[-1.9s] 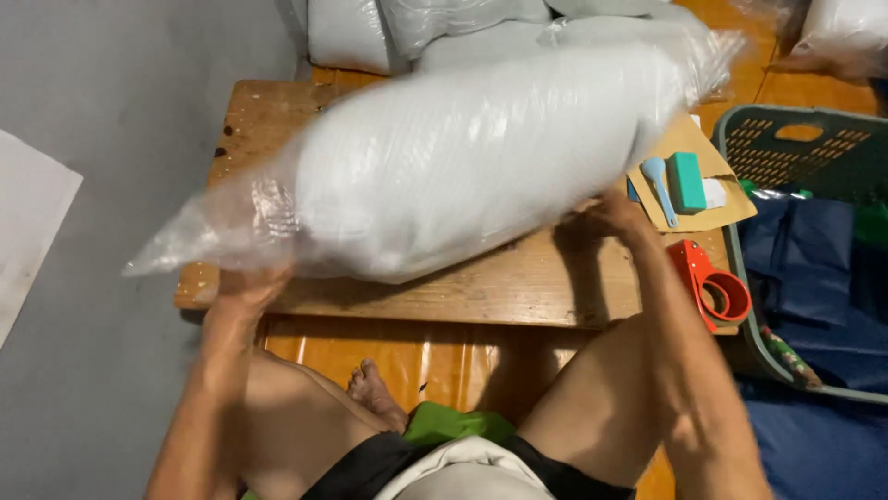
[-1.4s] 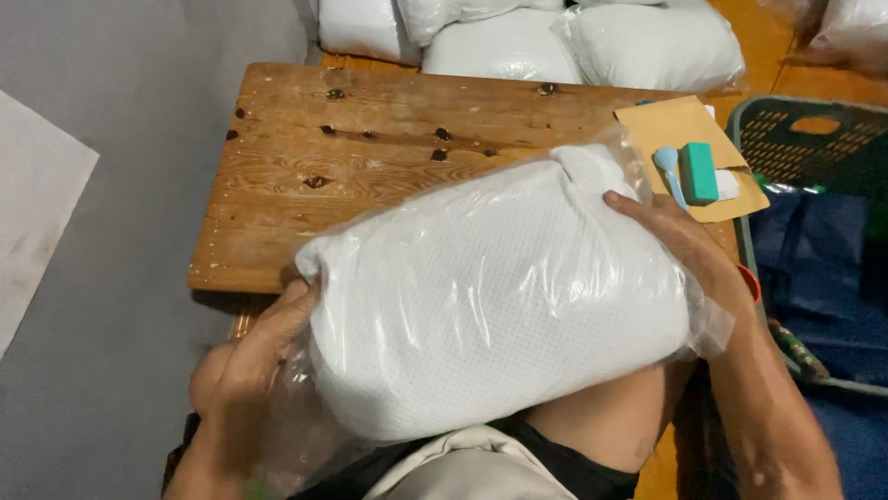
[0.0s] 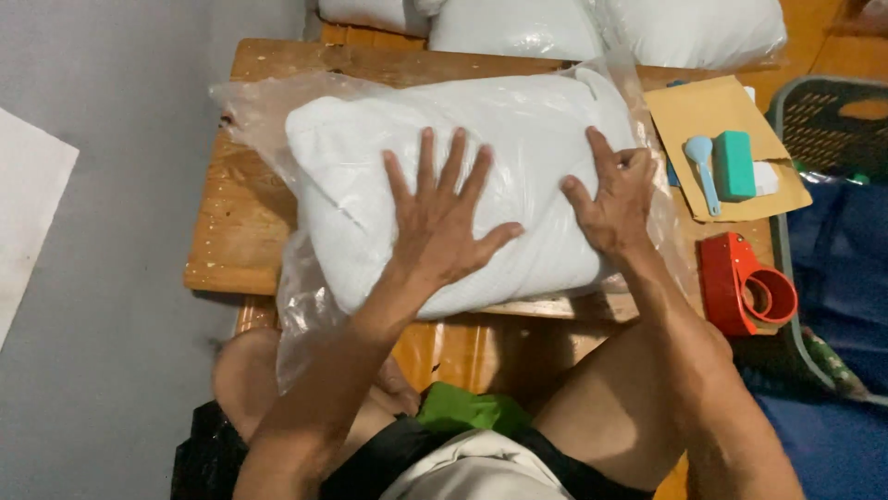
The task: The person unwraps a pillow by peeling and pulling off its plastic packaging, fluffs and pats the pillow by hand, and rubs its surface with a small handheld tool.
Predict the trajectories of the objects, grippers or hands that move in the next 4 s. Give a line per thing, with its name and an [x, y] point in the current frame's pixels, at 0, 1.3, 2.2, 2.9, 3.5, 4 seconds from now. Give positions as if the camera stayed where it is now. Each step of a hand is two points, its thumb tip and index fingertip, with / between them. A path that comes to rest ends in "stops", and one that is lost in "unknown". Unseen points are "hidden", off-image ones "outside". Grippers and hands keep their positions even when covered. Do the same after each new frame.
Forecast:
white pillow in clear plastic bag: [469, 192] [451, 188] [456, 184] [465, 187] [513, 116] [511, 164]
left hand: [527, 228]/[488, 151] [328, 188]/[291, 131] [477, 269]/[447, 179] [368, 90]/[323, 62] [101, 123]/[230, 100] [485, 150]/[457, 90]
right hand: [563, 183]/[593, 131] [522, 175]/[565, 128] [449, 224]/[473, 161] [579, 36]/[570, 46] [864, 104]/[791, 49] [537, 99]/[566, 80]

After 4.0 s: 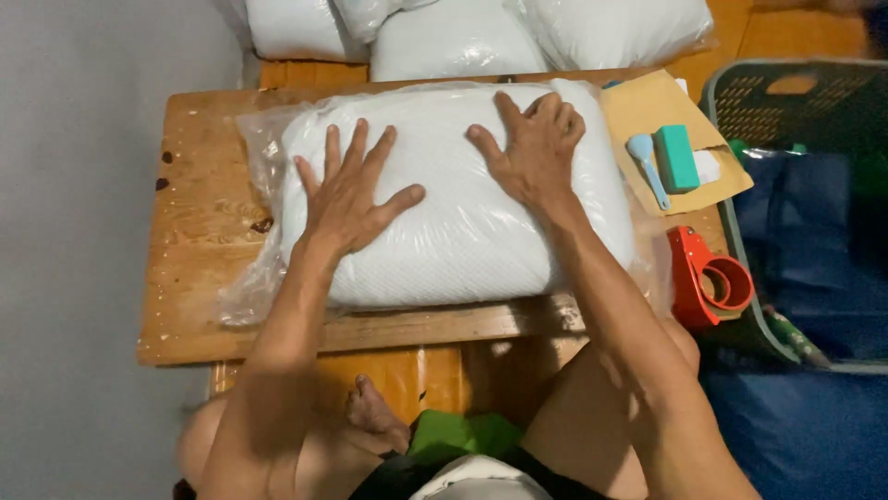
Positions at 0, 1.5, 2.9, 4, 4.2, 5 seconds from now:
teal rectangular brush: [676, 158] [676, 158] [673, 147] [573, 163] [569, 159] [627, 164]
left hand: [423, 188]/[389, 129] [442, 385]/[470, 390] unknown
right hand: [470, 128]/[498, 104] [481, 450]/[502, 386] [674, 166]/[689, 157] [569, 189]/[599, 167] [563, 184]/[594, 161] [609, 178]/[642, 143]

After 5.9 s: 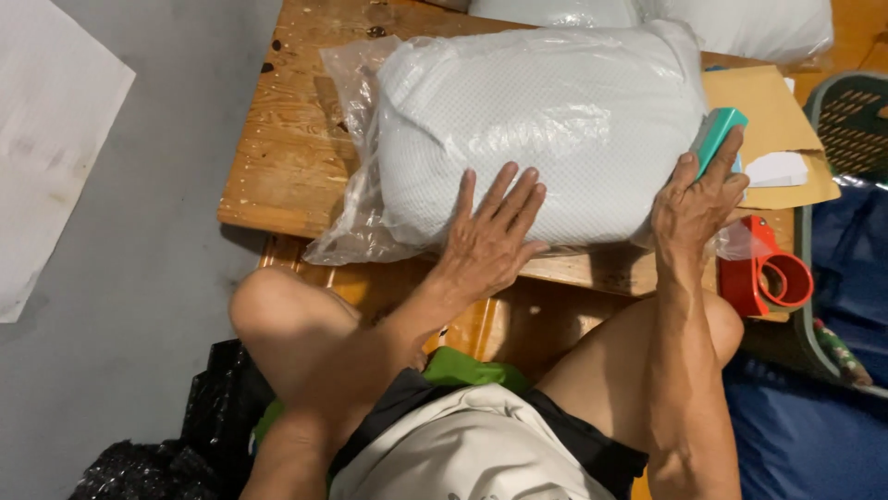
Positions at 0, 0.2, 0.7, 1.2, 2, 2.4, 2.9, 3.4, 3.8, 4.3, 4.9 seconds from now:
white pillow in clear plastic bag: [538, 139] [538, 136] [538, 135] [533, 137] [533, 147] [525, 160] [524, 160] [527, 155] [536, 137] [534, 123] [530, 121]
teal rectangular brush: [719, 140] [716, 140] [515, 185] [616, 77] [489, 131] [586, 42] [692, 41] [606, 111] [511, 188] [483, 210] [495, 198]
left hand: [546, 242]/[542, 184] [518, 234]/[505, 179] [476, 224]/[431, 148] [506, 231]/[432, 121] [510, 249]/[476, 159] [521, 254]/[479, 173] [524, 260]/[472, 180] [519, 251]/[476, 167] [500, 213]/[477, 136] [501, 136]/[478, 99] [502, 113]/[475, 84]
right hand: [694, 155]/[745, 129] [689, 156]/[742, 129] [517, 209]/[516, 169] [600, 100]/[622, 63] [508, 151]/[490, 113] [565, 77]/[574, 74] [681, 49]/[697, 36] [592, 145]/[594, 112] [521, 213]/[514, 177] [497, 237]/[520, 202] [509, 231]/[521, 199]

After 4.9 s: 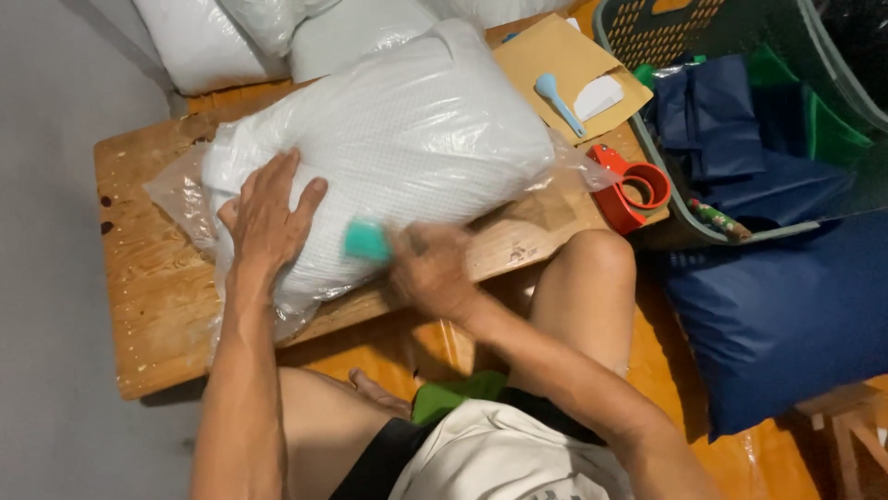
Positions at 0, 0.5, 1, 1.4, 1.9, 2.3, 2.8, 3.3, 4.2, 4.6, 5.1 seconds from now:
teal rectangular brush: [372, 242] [351, 243] [306, 241] [410, 107] [389, 261] [361, 237] [497, 161] [350, 235] [311, 313] [318, 209] [323, 205]
left hand: [325, 174]/[296, 155] [324, 196]/[291, 162] [259, 228]/[248, 189] [283, 271]/[274, 260] [285, 284]/[288, 283] [317, 307]/[319, 310] [289, 360]/[299, 341] [301, 361]/[296, 355] [298, 345]/[302, 349] [291, 337]/[293, 346] [207, 269]/[207, 286]
right hand: [402, 263]/[393, 232] [371, 260]/[350, 233] [336, 253]/[305, 227] [414, 137]/[421, 88] [401, 278]/[399, 252] [377, 259]/[380, 218] [471, 182]/[507, 151] [370, 260]/[350, 230] [337, 334]/[300, 311] [322, 235]/[313, 187] [327, 233]/[323, 183]

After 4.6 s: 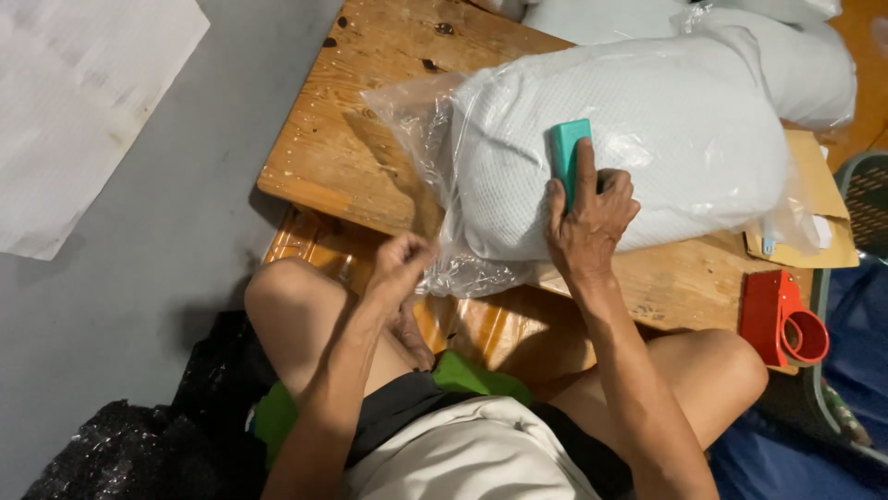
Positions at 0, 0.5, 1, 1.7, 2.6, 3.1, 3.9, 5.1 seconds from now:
teal rectangular brush: [572, 158] [574, 158] [575, 163] [384, 141] [385, 90] [414, 98] [484, 109] [614, 319]
left hand: [438, 242]/[429, 248] [405, 138]/[387, 151] [365, 144]/[348, 145] [356, 159]/[363, 164] [361, 166]/[369, 165] [398, 166]/[380, 152] [295, 157]/[286, 159] [300, 267]/[264, 258]
right hand: [555, 182]/[584, 138] [557, 183]/[589, 141] [557, 187]/[589, 143] [393, 181]/[402, 128] [371, 124]/[401, 78] [393, 131]/[417, 102] [440, 123]/[469, 109] [566, 310]/[579, 314]

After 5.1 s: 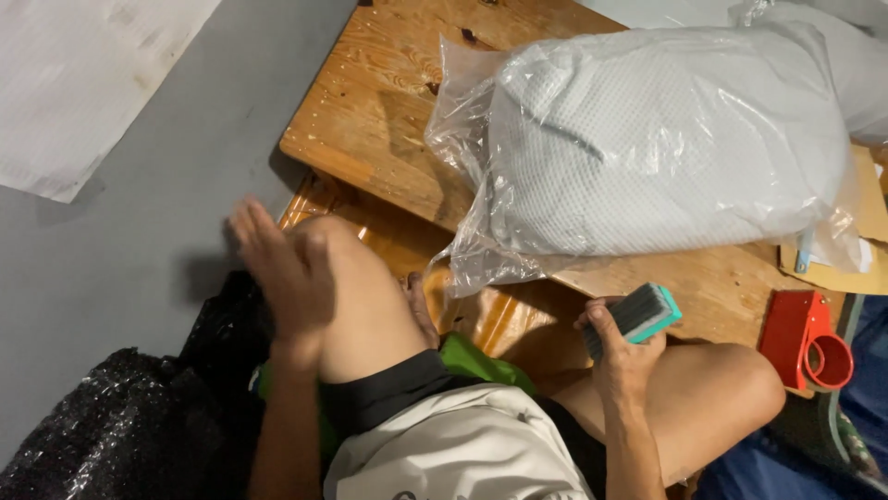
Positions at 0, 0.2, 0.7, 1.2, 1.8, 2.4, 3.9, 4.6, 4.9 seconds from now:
white pillow in clear plastic bag: [666, 142] [666, 142] [663, 141] [664, 135] [665, 134] [666, 140] [624, 144] [640, 138] [657, 130]
teal rectangular brush: [638, 317] [614, 308] [600, 301] [561, 298] [595, 274] [727, 222] [777, 174] [744, 93] [597, 85]
left hand: [322, 231]/[285, 218] [439, 210]/[435, 201] [435, 212]/[428, 208] [477, 174]/[463, 172] [449, 165]/[447, 169] [449, 222]/[440, 230] [489, 234]/[446, 184] [551, 208]/[532, 91] [554, 225]/[539, 98]
right hand: [588, 303]/[601, 308] [559, 302]/[576, 300] [548, 298]/[566, 299] [519, 301]/[547, 292] [538, 272]/[580, 264] [693, 221]/[760, 211] [756, 175]/[821, 156] [725, 116]/[743, 86] [603, 109]/[618, 69]

